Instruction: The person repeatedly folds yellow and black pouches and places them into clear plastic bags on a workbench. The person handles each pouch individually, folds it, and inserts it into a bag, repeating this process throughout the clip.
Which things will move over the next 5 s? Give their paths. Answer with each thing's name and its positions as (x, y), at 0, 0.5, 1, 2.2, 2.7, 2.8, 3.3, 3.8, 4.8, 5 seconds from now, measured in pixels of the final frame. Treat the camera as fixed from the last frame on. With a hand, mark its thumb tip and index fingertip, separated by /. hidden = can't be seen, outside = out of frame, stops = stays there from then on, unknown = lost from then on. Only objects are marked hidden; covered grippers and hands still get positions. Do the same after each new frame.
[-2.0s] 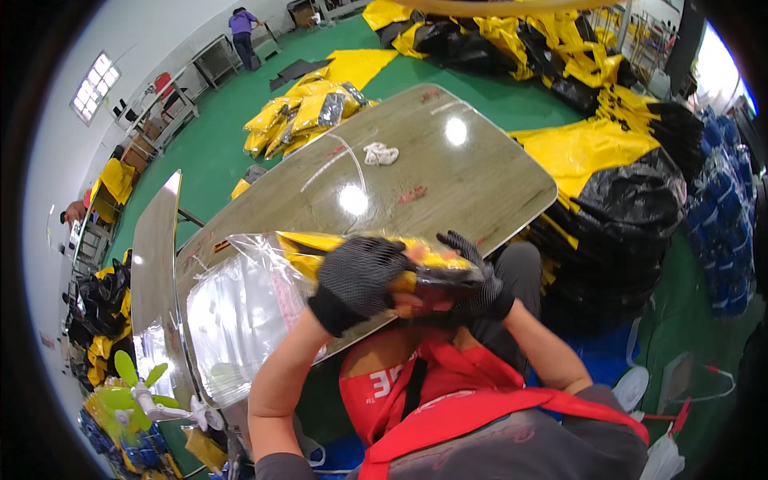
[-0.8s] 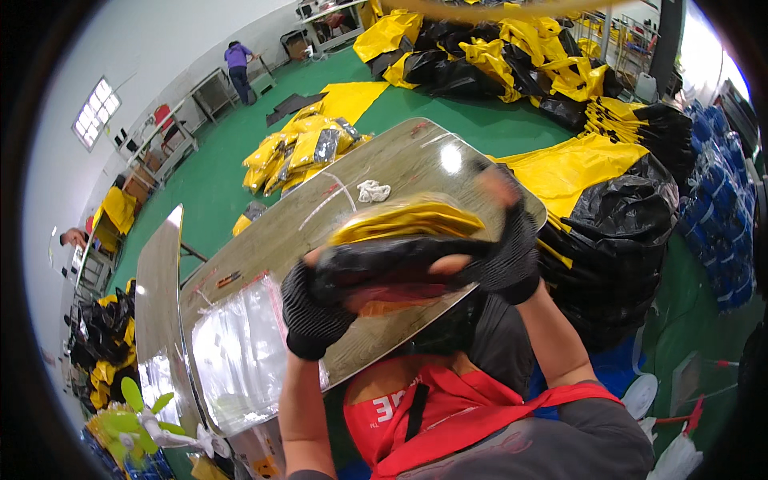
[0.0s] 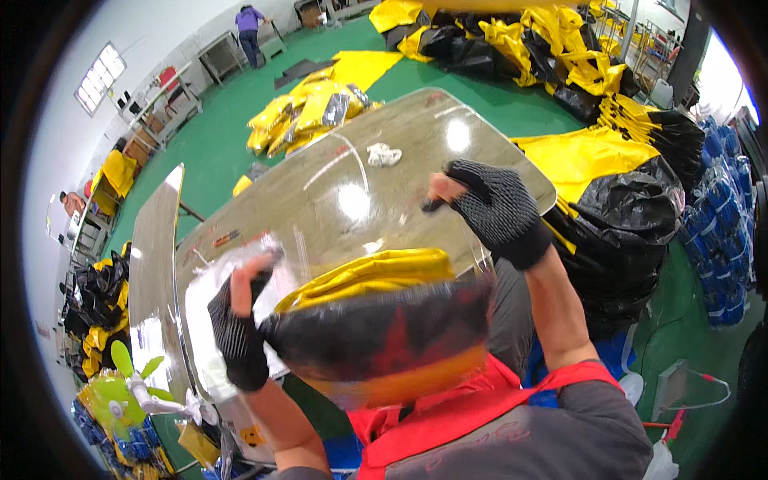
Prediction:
yellow and black pouch: (382, 326) (379, 363) (380, 329) (374, 300) (391, 318) (380, 334) (351, 76) hidden hidden hidden
clear plastic bag: (379, 312) (373, 353) (373, 310) (371, 289) (391, 313) (381, 328) (350, 78) hidden hidden hidden
yellow and black pouch: (602, 175) (602, 175) (602, 175) (602, 175) (602, 175) (602, 175) (606, 181) (527, 217) (384, 253) (389, 238)
left hand: (230, 271)/(265, 264) (229, 359)/(280, 373) (283, 242)/(300, 236) (267, 284)/(285, 276) (338, 280)/(328, 247) (321, 317)/(314, 303) (354, 157)/(367, 159) (379, 130)/(397, 152) (417, 253)/(414, 217) (427, 242)/(423, 211)
right hand: (438, 183)/(439, 184) (467, 221)/(456, 250) (303, 239)/(306, 236) (442, 228)/(427, 232) (401, 299)/(390, 269) (459, 259)/(456, 233) (569, 184)/(572, 186) (471, 393)/(447, 382) (493, 192)/(506, 173) (522, 148)/(526, 143)

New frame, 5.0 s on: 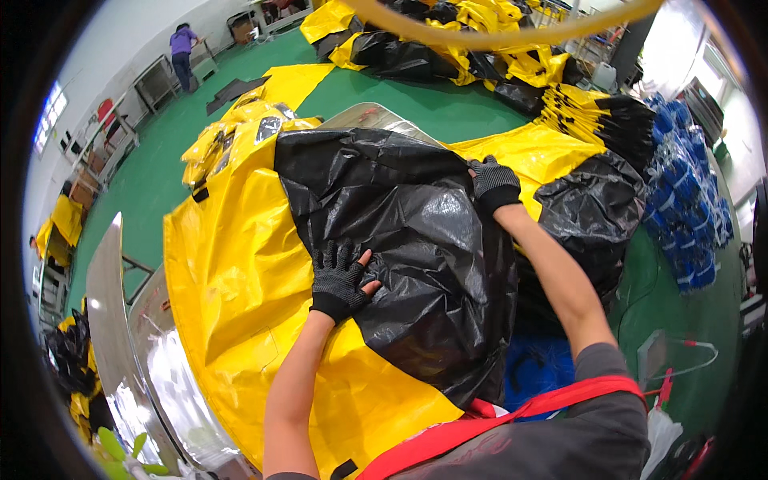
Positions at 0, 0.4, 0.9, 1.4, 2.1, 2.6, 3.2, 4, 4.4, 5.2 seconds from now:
yellow and black pouch: (336, 288) (321, 291) (311, 313) (329, 345) (347, 338) (345, 344) (318, 334) (349, 317) (353, 306) (299, 351)
left hand: (377, 283)/(367, 251) (368, 287)/(358, 255) (347, 252)/(332, 225) (232, 447)/(214, 433) (303, 380)/(278, 347) (389, 330)/(393, 296) (241, 422)/(223, 405) (404, 299)/(370, 263) (423, 273)/(389, 242) (214, 381)/(210, 381)
right hand: (467, 167)/(470, 161) (406, 174)/(428, 160) (417, 277)/(395, 272) (444, 316)/(432, 312) (404, 259)/(403, 209) (439, 357)/(428, 346) (387, 263)/(401, 253) (413, 245)/(411, 224) (491, 221)/(505, 210) (314, 354)/(303, 318)

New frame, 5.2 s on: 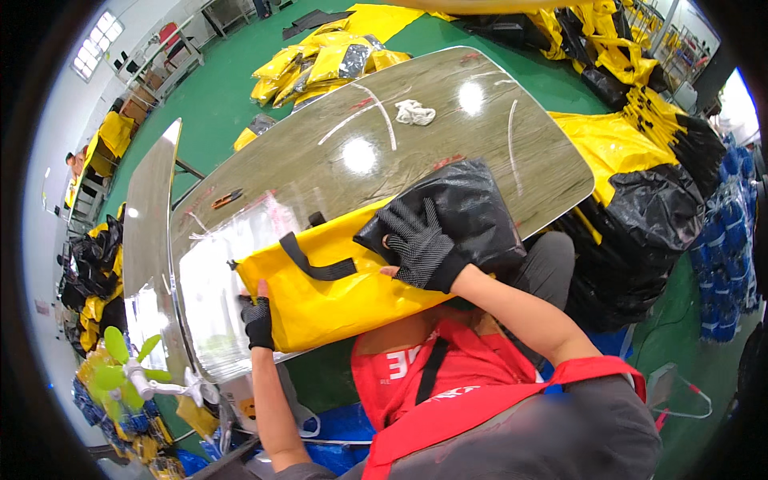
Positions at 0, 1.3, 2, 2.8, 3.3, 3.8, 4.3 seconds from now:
yellow and black pouch: (372, 262) (435, 237) (444, 259) (486, 200) (475, 214) (484, 267) (402, 333)
clear plastic bag: hidden hidden hidden (253, 283) (314, 259) (330, 246) (335, 236)
left hand: (259, 282)/(252, 282) (491, 218)/(500, 187) (453, 203)/(467, 189) (426, 119)/(414, 109) (361, 257)/(365, 238) (368, 259)/(370, 241) (372, 319)/(369, 287)
right hand: (384, 270)/(383, 230) (422, 303)/(414, 281) (498, 270)/(485, 255) (536, 227)/(530, 216) (537, 233)/(522, 218) (541, 267)/(525, 248) (460, 243)/(460, 246)

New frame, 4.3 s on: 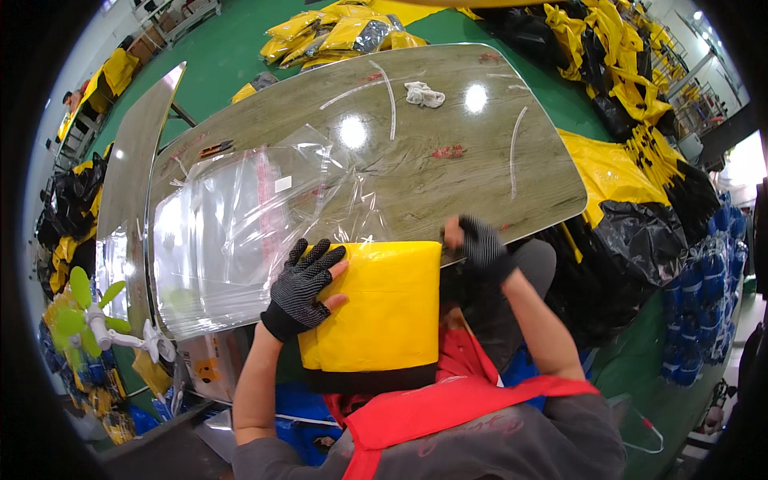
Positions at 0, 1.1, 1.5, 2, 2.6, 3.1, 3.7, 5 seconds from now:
yellow and black pouch: (372, 314) (377, 303) (403, 314) (411, 316) (491, 230) (530, 194) (542, 199) (409, 298)
clear plastic bag: (318, 204) (371, 191) (398, 214) (403, 239) (470, 217) (516, 168) (550, 195) (407, 260)
left hand: (343, 296)/(345, 261) (304, 282)/(282, 260) (355, 345)/(357, 318) (352, 346)/(353, 323) (419, 350)/(422, 309) (499, 249)/(454, 168) (475, 225)/(460, 133) (321, 150)/(330, 160)
right hand: (445, 232)/(443, 236) (452, 249)/(452, 242) (450, 340)/(446, 307) (451, 345)/(449, 315) (519, 274)/(543, 210) (544, 253)/(559, 220) (526, 241)/(577, 170) (454, 145)/(453, 138)

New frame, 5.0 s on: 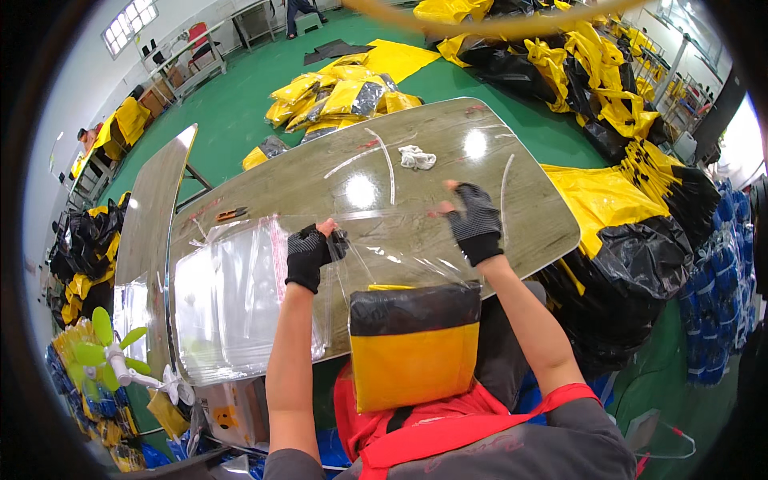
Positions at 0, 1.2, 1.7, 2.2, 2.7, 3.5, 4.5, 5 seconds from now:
yellow and black pouch: (414, 344) (427, 319) (474, 293) (374, 198) (426, 75) hidden hidden hidden
clear plastic bag: (410, 312) (425, 298) (474, 286) (374, 191) (426, 75) hidden hidden hidden
yellow and black pouch: (618, 222) (618, 222) (618, 222) (621, 229) (626, 208) (489, 282) (422, 254) (413, 260)
left hand: (331, 217)/(340, 224) (325, 224)/(337, 226) (349, 295)/(354, 272) (289, 186)/(313, 186) (532, 262)/(535, 273) (362, 191)/(360, 196) (255, 214)/(251, 213) (261, 238)/(263, 232)
right hand: (448, 204)/(447, 197) (487, 219)/(478, 217) (494, 310)/(487, 285) (575, 230)/(580, 227) (587, 217)/(585, 219) (403, 425)/(388, 410) (536, 240)/(548, 250) (539, 235)/(550, 236)

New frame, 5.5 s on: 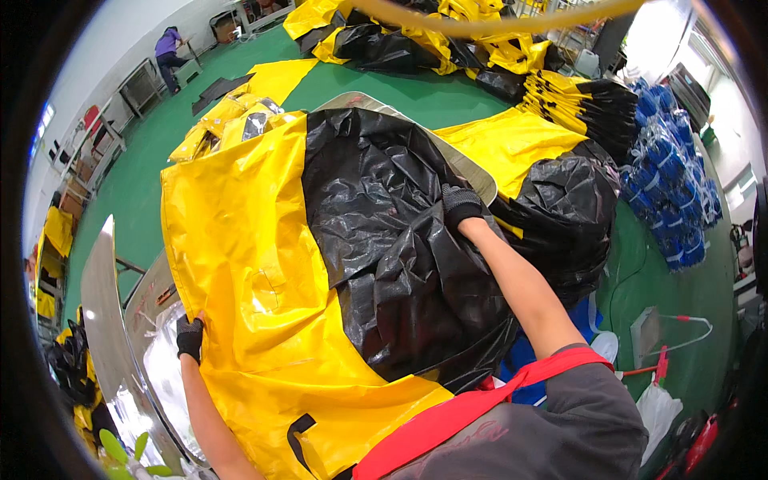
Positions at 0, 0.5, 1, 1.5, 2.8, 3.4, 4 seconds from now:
yellow and black pouch: (336, 282) (322, 277) (326, 262) (322, 212) (307, 329) (336, 326) (374, 311)
left hand: (201, 312)/(201, 311) (185, 345)/(183, 337) (308, 286)/(282, 254) (390, 317)/(382, 280) (160, 358)/(149, 334) (243, 351)/(220, 326) (400, 291)/(396, 250)
right hand: (441, 197)/(445, 187) (466, 189)/(485, 168) (446, 261)/(438, 232) (332, 66)/(337, 56) (455, 309)/(439, 293) (424, 195)/(427, 165) (471, 337)/(456, 301)

